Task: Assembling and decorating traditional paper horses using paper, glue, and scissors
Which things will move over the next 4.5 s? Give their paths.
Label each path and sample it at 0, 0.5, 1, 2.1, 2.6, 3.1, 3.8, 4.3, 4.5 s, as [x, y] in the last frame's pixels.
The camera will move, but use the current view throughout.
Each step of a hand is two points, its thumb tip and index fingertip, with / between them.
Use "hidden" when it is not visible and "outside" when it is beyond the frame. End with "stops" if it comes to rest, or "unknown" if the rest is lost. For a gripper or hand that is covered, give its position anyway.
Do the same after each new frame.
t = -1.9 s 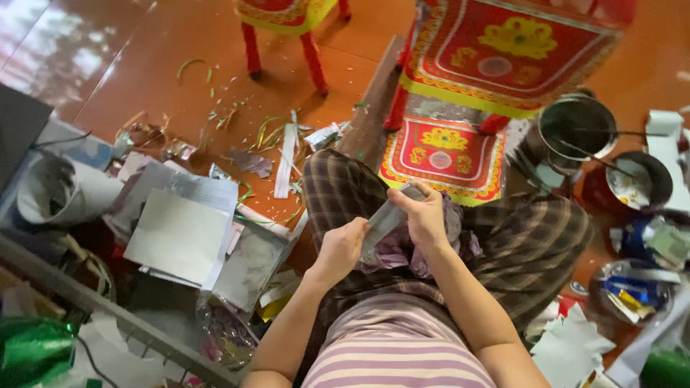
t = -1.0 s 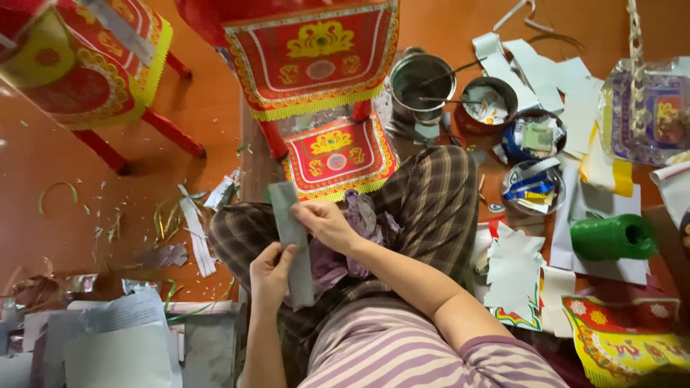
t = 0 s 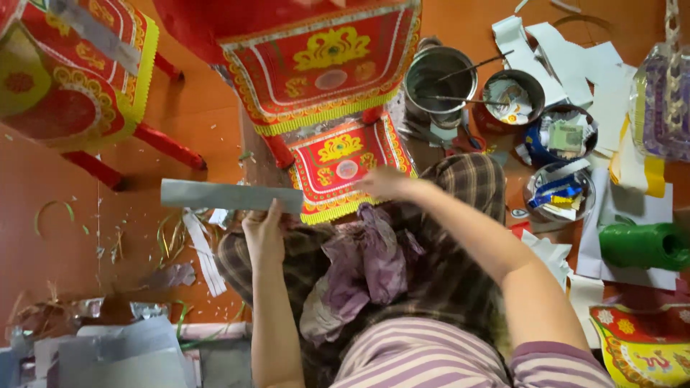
folded silver-grey paper stack: [232, 197] [224, 202] [224, 200] [175, 242] [192, 278] [185, 270] [161, 273] [177, 270] [172, 271]
red-handled scissors: [474, 140] [466, 152] [397, 146] [312, 232] [229, 269] [239, 270] [233, 288] [242, 282] [244, 280]
left hand: [278, 200]/[278, 207] [264, 192]/[264, 191] [260, 190]/[262, 192] [220, 222]/[216, 216] [234, 230]/[228, 235] [240, 233]/[235, 241] [224, 241]/[220, 249] [231, 241]/[231, 247] [235, 244]/[232, 249]
right hand: [351, 187]/[369, 197] [438, 148]/[443, 150] [401, 156]/[391, 142] [326, 245]/[317, 223] [256, 260]/[243, 230] [273, 268]/[257, 263] [266, 282]/[250, 263] [273, 281]/[262, 273] [271, 277]/[260, 273]

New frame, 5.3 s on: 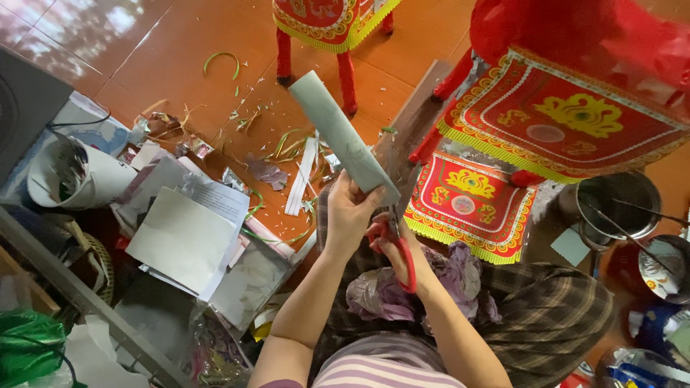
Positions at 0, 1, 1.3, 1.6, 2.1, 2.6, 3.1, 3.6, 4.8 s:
folded silver-grey paper stack: [345, 140] [364, 132] [375, 131] [392, 146] [356, 169] [372, 161] [371, 160] [392, 174] [339, 131]
red-handled scissors: [396, 228] [400, 227] [399, 233] [400, 230] [398, 234] [401, 228] [396, 235] [404, 229] [364, 155]
left hand: [387, 188]/[372, 173] [394, 191]/[361, 148] [378, 194]/[359, 148] [387, 207]/[370, 157] [355, 164]/[360, 152] [383, 185]/[385, 175] [383, 176]/[379, 175] [391, 198]/[390, 193] [342, 128]/[342, 126]
right hand: [381, 241]/[375, 221] [383, 240]/[375, 223] [385, 246]/[380, 238] [387, 237]/[381, 233] [392, 246]/[388, 239] [389, 228]/[382, 223] [380, 241]/[372, 241] [390, 230]/[386, 236] [346, 174]/[354, 180]

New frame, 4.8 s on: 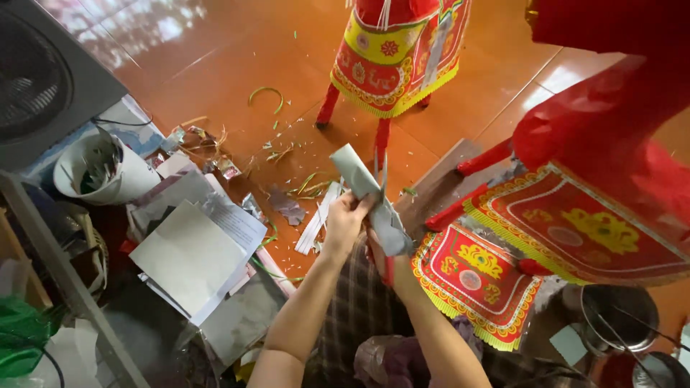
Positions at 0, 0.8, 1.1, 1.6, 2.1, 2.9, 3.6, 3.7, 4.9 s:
folded silver-grey paper stack: [372, 200] [383, 208] [383, 218] [388, 231] [386, 237] [363, 244] [350, 215] [353, 216] [339, 178]
red-handled scissors: [383, 221] [397, 239] [401, 246] [402, 258] [386, 247] [395, 246] [383, 234] [385, 231] [415, 249]
left hand: [376, 199]/[376, 197] [383, 202]/[390, 204] [381, 205]/[383, 205] [387, 194]/[387, 197] [378, 195]/[377, 204] [376, 203]/[376, 204] [355, 205]/[362, 204] [357, 207]/[364, 204] [343, 183]/[342, 185]
right hand: [363, 236]/[367, 240] [384, 244]/[380, 237] [392, 257]/[389, 251] [388, 235]/[379, 233] [386, 247]/[367, 259] [384, 257]/[384, 255] [372, 243]/[375, 236] [370, 241]/[373, 237] [398, 249]/[401, 243]

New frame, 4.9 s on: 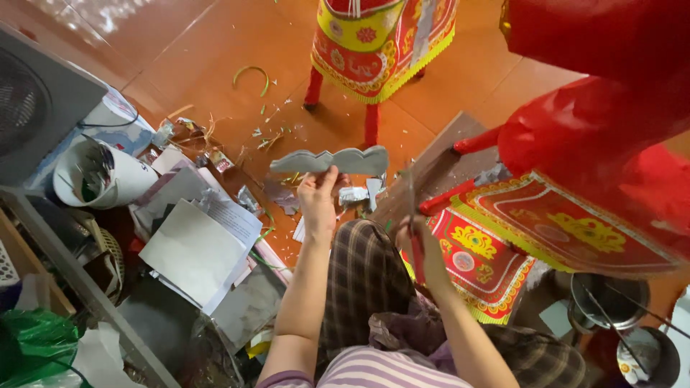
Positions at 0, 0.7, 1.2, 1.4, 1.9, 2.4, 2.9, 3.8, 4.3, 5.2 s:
folded silver-grey paper stack: [330, 162] [388, 184] [388, 184] [387, 183] [372, 168] [364, 173] [373, 176] [336, 150] [394, 237] [469, 294]
red-handled scissors: [414, 232] [406, 226] [405, 224] [408, 225] [382, 216] [381, 210] [382, 205] [410, 243] [560, 385] outside
left hand: [334, 167]/[334, 169] [395, 197]/[390, 188] [393, 192]/[389, 184] [384, 191]/[382, 180] [356, 167]/[351, 165] [361, 170]/[358, 167] [361, 163]/[359, 163] [340, 163]/[334, 156] [391, 218]/[392, 203] [476, 270]/[480, 283]
right hand: [397, 233]/[400, 226] [395, 227]/[393, 229] [396, 234]/[394, 234] [400, 235]/[398, 232] [361, 215]/[365, 207] [366, 213]/[363, 212] [371, 218]/[368, 215] [419, 251]/[405, 248] [545, 372]/[551, 361] [456, 339]/[471, 308]

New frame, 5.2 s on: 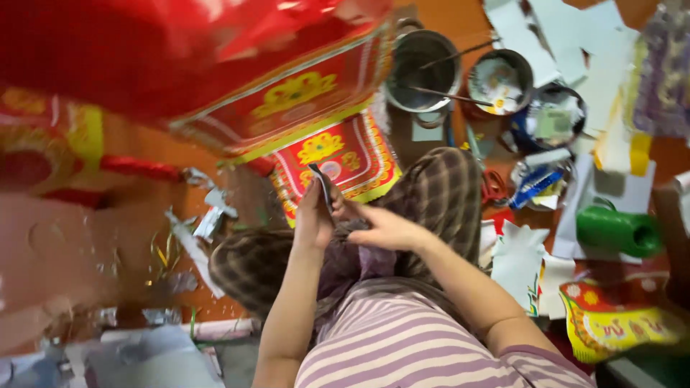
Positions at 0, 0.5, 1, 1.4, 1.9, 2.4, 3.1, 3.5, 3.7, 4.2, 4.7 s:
folded silver-grey paper stack: [328, 198] [322, 202] [325, 210] [315, 201] [312, 200] [312, 202] [286, 225] [172, 292] hidden hidden hidden
scalloped silver-grey paper cutout: hidden hidden hidden hidden hidden hidden [313, 210] [327, 204] [332, 176] [317, 170] [302, 121]
left hand: [312, 177]/[324, 183] [315, 205]/[309, 191] [310, 210]/[305, 191] [314, 215]/[308, 196] [310, 206]/[306, 194] [307, 207]/[310, 197] [253, 218]/[261, 211] [184, 297]/[183, 282] [233, 287]/[203, 286] [304, 139]/[303, 127] [285, 70]/[281, 76]
right hand: [348, 243]/[339, 205] [334, 237]/[327, 198] [413, 351]/[397, 359] [316, 216]/[314, 214] [313, 218]/[313, 216] [313, 217]/[312, 216] [312, 224]/[319, 215] [336, 193]/[337, 184] [337, 167]/[332, 147] [318, 165]/[312, 141] [309, 143]/[316, 130]

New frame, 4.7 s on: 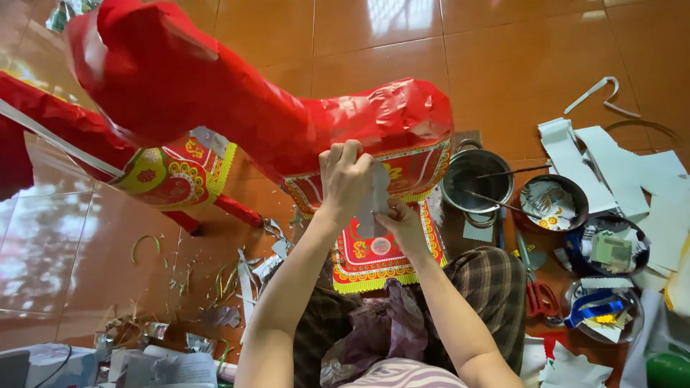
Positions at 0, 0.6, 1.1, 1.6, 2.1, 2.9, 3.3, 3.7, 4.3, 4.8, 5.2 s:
thin white paper strips: hidden hidden hidden hidden hidden hidden [252, 359] [252, 359] [252, 359] [237, 338] [236, 333]
left hand: [372, 161]/[368, 164] [355, 241]/[349, 227] [354, 230]/[356, 230] [352, 228]/[351, 236] [341, 227]/[342, 228] [324, 221]/[315, 213] [247, 293]/[249, 299] [262, 314]/[257, 300] [280, 323]/[274, 322] [268, 331]/[264, 329] [279, 331]/[272, 323]
right hand: [374, 217]/[382, 208] [401, 231]/[398, 226] [381, 226]/[368, 220] [394, 236]/[389, 229] [412, 231]/[409, 227] [448, 194]/[458, 173] [492, 247]/[492, 242] [488, 240]/[490, 237] [486, 238]/[489, 236] [423, 252]/[424, 250] [276, 306]/[277, 292]

